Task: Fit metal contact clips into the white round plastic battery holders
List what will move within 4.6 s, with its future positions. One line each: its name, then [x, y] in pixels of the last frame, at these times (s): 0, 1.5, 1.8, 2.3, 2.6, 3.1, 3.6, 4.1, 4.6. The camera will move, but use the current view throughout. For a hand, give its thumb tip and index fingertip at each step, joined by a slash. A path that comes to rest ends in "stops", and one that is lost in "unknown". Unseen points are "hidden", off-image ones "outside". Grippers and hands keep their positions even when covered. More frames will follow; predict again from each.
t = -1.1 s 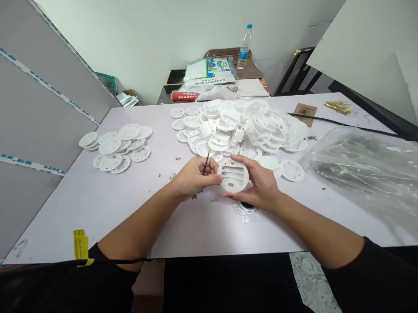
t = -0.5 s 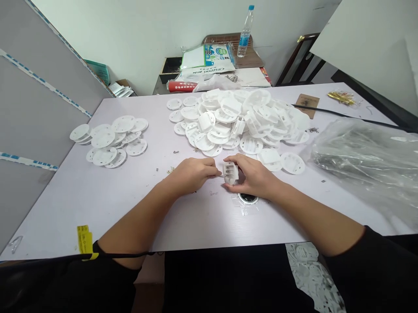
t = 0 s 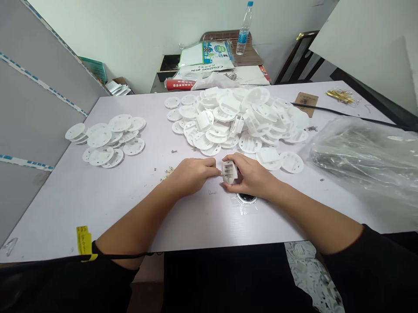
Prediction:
white round battery holder: [229, 172] [229, 172] [229, 172] [229, 174] [229, 174] [237, 158] [231, 165] [231, 172] [229, 174]
thin metal hand tool: [217, 175] [218, 175] [218, 175] [217, 172] [216, 170] [215, 167] [213, 159] [214, 162] [215, 162]
left hand: [209, 172]/[217, 176] [213, 173]/[219, 176] [210, 172]/[216, 177] [206, 177]/[213, 178] [209, 178]/[213, 179] [221, 171]/[230, 162] [224, 166]/[219, 165] [228, 172]/[222, 169] [228, 168]/[223, 169]
right hand: [224, 184]/[222, 162] [224, 184]/[224, 164] [224, 183]/[223, 165] [223, 186]/[224, 166] [222, 187]/[223, 166] [227, 163]/[230, 154] [230, 167]/[224, 166] [225, 173]/[227, 174] [228, 172]/[233, 179]

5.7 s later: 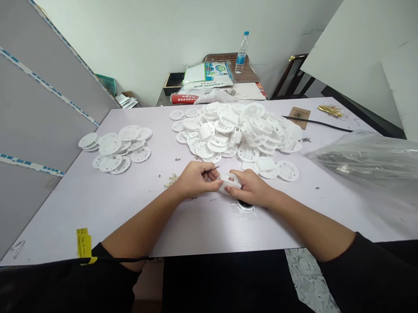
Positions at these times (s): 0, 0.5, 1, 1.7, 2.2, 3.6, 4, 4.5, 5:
white round battery holder: [230, 183] hidden hidden [169, 138] stops
white round battery holder: [249, 168] hidden hidden [252, 166] [252, 168] [238, 166] [241, 165] [240, 168] [233, 168]
thin metal hand tool: [210, 170] [171, 144] [116, 133] [183, 166] [184, 172] [198, 169] [201, 169] [214, 170] [209, 165]
left hand: [223, 185]/[217, 183] [189, 145]/[182, 146] [124, 135]/[125, 137] [186, 177]/[188, 175] [185, 182]/[186, 183] [204, 173]/[205, 175] [207, 174]/[207, 175] [229, 174]/[226, 175] [223, 166]/[220, 166]
right hand: [225, 189]/[236, 188] [230, 172]/[228, 163] [231, 174]/[228, 168] [244, 172]/[250, 164] [248, 176]/[246, 163] [237, 175]/[239, 174] [236, 177]/[243, 173] [228, 178]/[234, 164] [231, 174]/[224, 154]

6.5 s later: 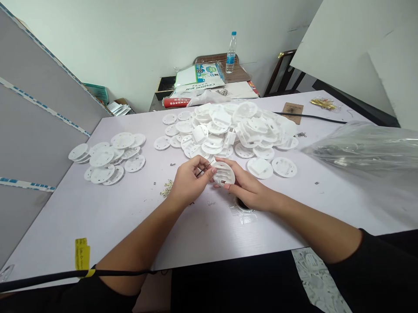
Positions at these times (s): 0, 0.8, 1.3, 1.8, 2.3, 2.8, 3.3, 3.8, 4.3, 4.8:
white round battery holder: [223, 174] [228, 179] [229, 183] stops
thin metal hand tool: [204, 169] [206, 174] [206, 174] [216, 182] [216, 184] [217, 183] stops
left hand: [217, 169]/[210, 171] [222, 176]/[215, 174] [214, 173]/[216, 169] [208, 183]/[218, 182] [209, 183]/[219, 184] [204, 185]/[214, 186] [205, 187]/[216, 184] [209, 182]/[218, 181] [210, 184]/[217, 185] [207, 185]/[214, 189]
right hand: [224, 185]/[215, 160] [219, 195]/[217, 159] [220, 198]/[219, 172] [222, 195]/[220, 178] [223, 194]/[222, 180] stops

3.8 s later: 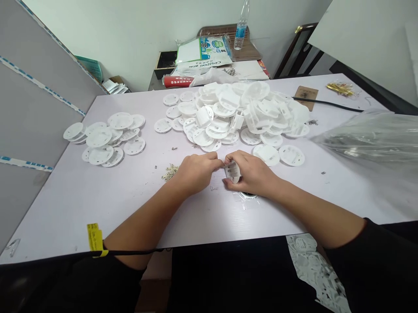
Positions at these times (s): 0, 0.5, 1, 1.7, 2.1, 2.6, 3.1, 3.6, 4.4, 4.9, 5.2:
white round battery holder: [233, 171] [232, 171] [232, 172] [232, 172] [233, 170] [240, 156] [234, 154] [236, 155] [236, 151] stops
thin metal hand tool: [221, 166] [222, 168] [222, 167] [221, 166] [220, 165] [212, 159] [207, 159] [206, 158] [172, 154] [179, 157] [180, 161]
left hand: [212, 168]/[220, 167] [212, 169]/[220, 171] [209, 171]/[216, 175] [209, 173]/[217, 173] [214, 166]/[219, 169] [229, 164]/[224, 162] [227, 171]/[221, 164] [227, 164]/[220, 161] [172, 164]/[177, 164] [175, 168]/[178, 169] [178, 167]/[178, 168]
right hand: [228, 180]/[228, 165] [227, 180]/[228, 165] [227, 180]/[227, 166] [226, 180]/[227, 168] [227, 177]/[229, 164] [245, 156]/[233, 156] [240, 154]/[233, 167] [246, 147]/[230, 168] [238, 158]/[234, 144] stops

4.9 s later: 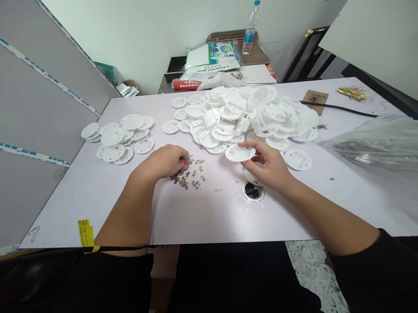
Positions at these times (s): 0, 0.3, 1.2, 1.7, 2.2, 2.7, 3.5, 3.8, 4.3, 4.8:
white round battery holder: [240, 153] [240, 153] [233, 160] [233, 163] [236, 160] [239, 163] [242, 166] [241, 167] stops
thin metal hand tool: [185, 157] [186, 161] [212, 155] [214, 158] [210, 155] [209, 154] [214, 160] [216, 162] [218, 160] [227, 173]
left hand: [181, 167]/[183, 169] [184, 166]/[184, 168] [222, 161]/[219, 160] [225, 163]/[221, 164] [225, 164]/[220, 161] [227, 168]/[222, 160] [229, 171]/[213, 174] [232, 173]/[215, 175] [211, 163]/[221, 160] [218, 171]/[225, 174]
right hand: [241, 160]/[237, 147] [241, 160]/[238, 147] [239, 170]/[230, 155] [238, 171]/[230, 157] [241, 171]/[235, 156] [244, 173]/[242, 159] [244, 177]/[248, 165] [240, 178]/[246, 169] [244, 172]/[238, 168] [243, 173]/[250, 177]

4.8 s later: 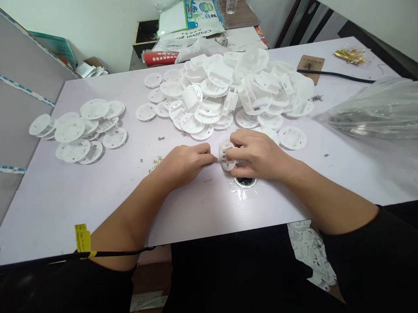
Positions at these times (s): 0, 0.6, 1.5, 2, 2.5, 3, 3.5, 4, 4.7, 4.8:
white round battery holder: [227, 156] [227, 156] [228, 157] [227, 157] [228, 156] [227, 156] [227, 158] [228, 158] [223, 141] [222, 146]
thin metal hand tool: [216, 161] [217, 161] [217, 160] [219, 161] [219, 159] [218, 160] hidden hidden [197, 144] [196, 144]
left hand: [204, 160]/[214, 163] [208, 160]/[215, 161] [201, 160]/[213, 163] [201, 161]/[216, 162] [204, 160]/[219, 162] [208, 161]/[213, 165] [204, 166]/[212, 167] [205, 165]/[213, 166] [219, 153]/[212, 146] [218, 153]/[211, 149]
right hand: [232, 160]/[240, 163] [232, 160]/[240, 162] [231, 162]/[241, 163] [231, 162]/[239, 162] [231, 161]/[239, 162] [231, 162]/[239, 164] [230, 163]/[236, 166] [231, 164]/[237, 165] [225, 142]/[226, 148] [224, 143]/[228, 153]

